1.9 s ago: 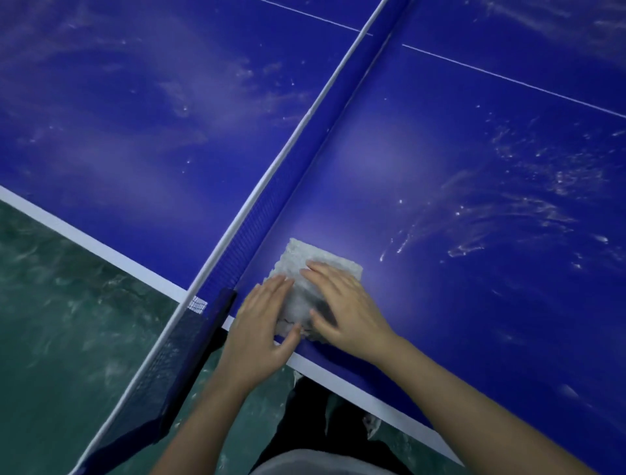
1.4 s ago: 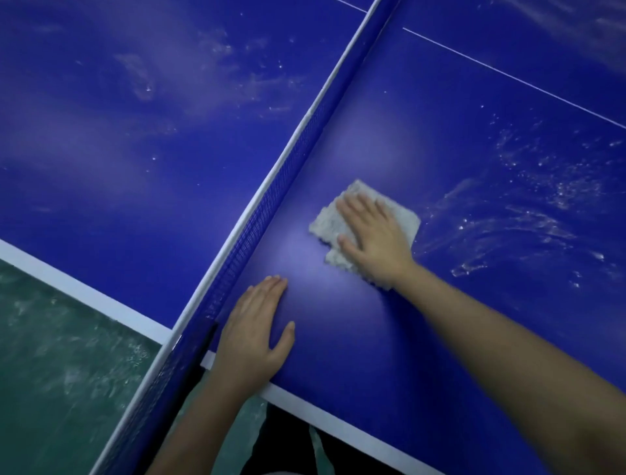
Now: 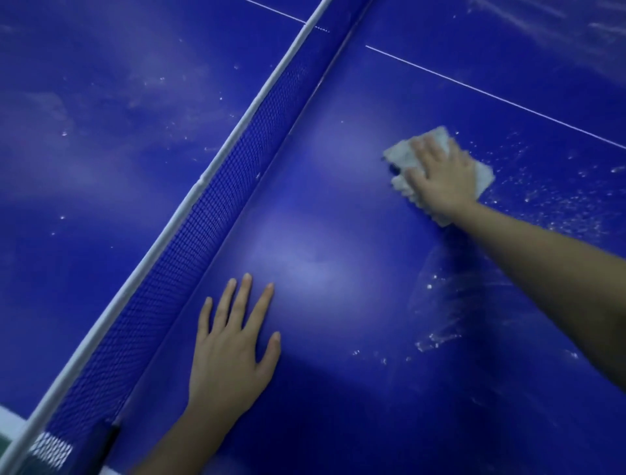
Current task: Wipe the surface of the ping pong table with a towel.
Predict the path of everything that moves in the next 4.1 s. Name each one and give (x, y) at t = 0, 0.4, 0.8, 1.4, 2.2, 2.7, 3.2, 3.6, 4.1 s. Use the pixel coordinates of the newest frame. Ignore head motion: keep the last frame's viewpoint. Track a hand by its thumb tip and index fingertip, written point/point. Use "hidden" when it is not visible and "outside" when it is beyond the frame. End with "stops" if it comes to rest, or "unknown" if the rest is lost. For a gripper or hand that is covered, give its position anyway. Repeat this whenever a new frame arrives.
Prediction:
light gray folded towel: (437, 174) (331, 389) (468, 252) outside outside (470, 380) (560, 274) (461, 258) (429, 184)
left hand: (274, 332)/(266, 287) (277, 332)/(266, 285) (277, 332)/(265, 283) (274, 328)/(266, 284) (276, 331)/(267, 283) (279, 335)/(264, 286) (350, 248)/(344, 210) (359, 233)/(347, 192) (354, 236)/(338, 205)
right hand: (408, 165)/(416, 140) (307, 415)/(293, 359) (438, 243)/(441, 210) outside/(281, 464) outside/(330, 450) (438, 343)/(466, 319) (528, 249)/(543, 225) (427, 271)/(414, 235) (396, 173)/(403, 146)

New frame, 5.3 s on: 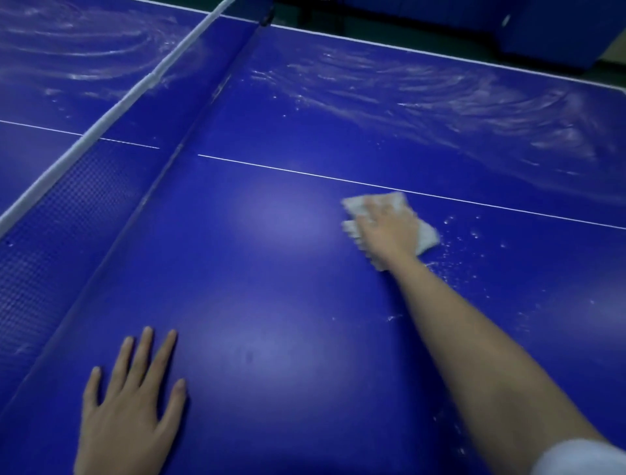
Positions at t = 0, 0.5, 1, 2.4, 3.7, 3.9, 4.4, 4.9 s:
light gray folded towel: (387, 229) (375, 289) (523, 296) outside (459, 438) (550, 338) (515, 297) (415, 291)
left hand: (183, 380)/(167, 337) (168, 374)/(161, 334) (172, 372)/(166, 331) (181, 376)/(170, 330) (341, 365)/(337, 322) (340, 362)/(336, 322) (343, 368)/(336, 324) (333, 365)/(324, 328)
right hand: (363, 211)/(368, 204) (344, 275)/(352, 252) (496, 270)/(510, 253) outside (431, 447)/(412, 399) (523, 317)/(520, 292) (482, 285)/(478, 276) (390, 296)/(380, 266)

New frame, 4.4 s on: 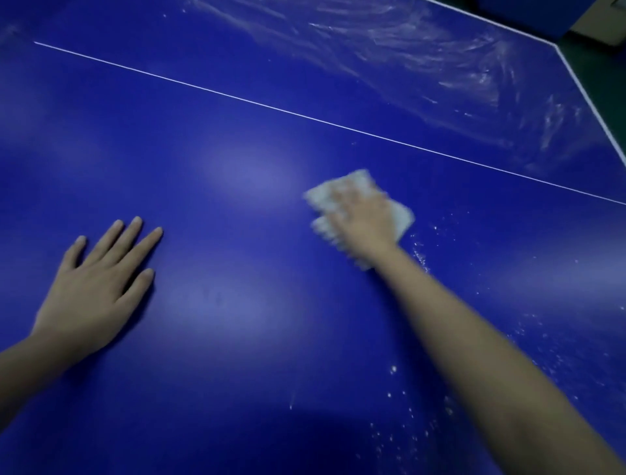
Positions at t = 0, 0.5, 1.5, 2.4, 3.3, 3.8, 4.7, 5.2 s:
light gray folded towel: (358, 216) (265, 208) (373, 324) (292, 415) outside outside outside (525, 255)
left hand: (148, 268)/(156, 229) (147, 268)/(154, 236) (142, 266)/(148, 235) (148, 266)/(155, 226) (150, 268)/(164, 236) (283, 352)/(296, 311) (345, 341)/(338, 293) (351, 341)/(340, 293)
right hand: (326, 202)/(330, 197) (231, 209)/(231, 180) (345, 333)/(335, 294) (259, 442)/(248, 386) outside outside outside (508, 236)/(508, 224)

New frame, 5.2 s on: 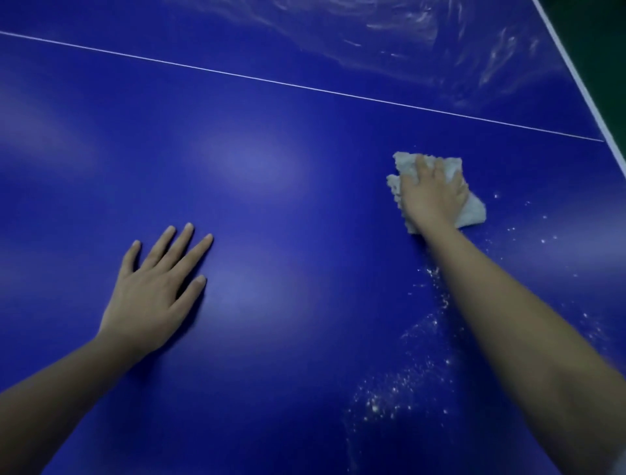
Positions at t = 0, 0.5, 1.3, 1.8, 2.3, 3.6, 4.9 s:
light gray folded towel: (433, 192) (365, 170) (392, 296) (364, 377) (413, 429) outside (537, 268)
left hand: (202, 275)/(203, 233) (202, 272)/(208, 239) (197, 272)/(204, 238) (201, 275)/(206, 235) (196, 312)/(205, 275) (203, 426)/(215, 369) (390, 340)/(376, 301)
right hand: (411, 172)/(418, 162) (334, 168)/(332, 153) (364, 312)/(352, 278) (334, 395)/(327, 349) (376, 414)/(371, 366) outside (512, 259)/(502, 237)

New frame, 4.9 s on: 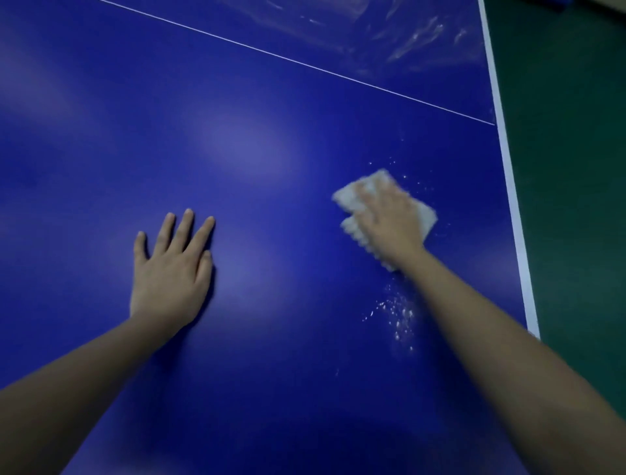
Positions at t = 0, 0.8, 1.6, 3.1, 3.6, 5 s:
light gray folded towel: (383, 217) (440, 148) (476, 192) outside outside outside
left hand: (204, 249)/(207, 217) (202, 254)/(207, 223) (194, 252)/(197, 223) (140, 363)/(167, 324) (142, 355)/(170, 319) (398, 405)/(391, 363)
right hand: (359, 205)/(360, 188) (428, 126)/(435, 131) (459, 170)/(463, 160) outside/(391, 442) outside outside/(427, 459)

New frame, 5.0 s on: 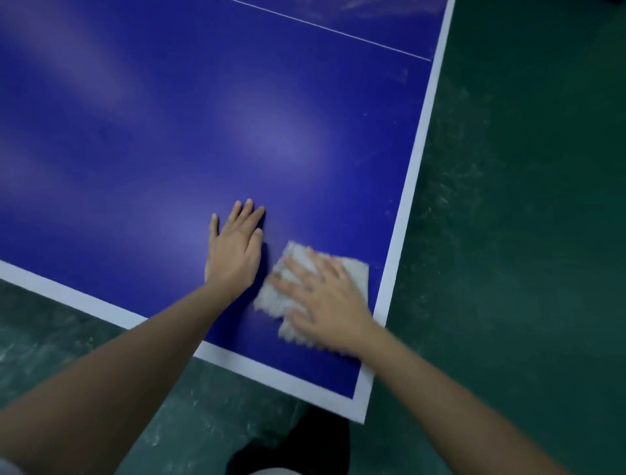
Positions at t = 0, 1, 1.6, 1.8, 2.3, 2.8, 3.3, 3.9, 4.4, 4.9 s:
light gray folded towel: (315, 297) (401, 185) (380, 154) (417, 69) (390, 106) (404, 81) (376, 46) (349, 10) (356, 25) outside
left hand: (252, 225)/(259, 203) (268, 228)/(258, 201) (268, 206)/(242, 201) (293, 161)/(267, 156) (309, 140)/(284, 131) (308, 142)/(285, 131) unknown
right hand: (288, 306)/(272, 272) (378, 184)/(368, 162) (370, 168)/(349, 155) (399, 67)/(392, 52) (388, 115)/(364, 112) (394, 88)/(375, 82) unknown

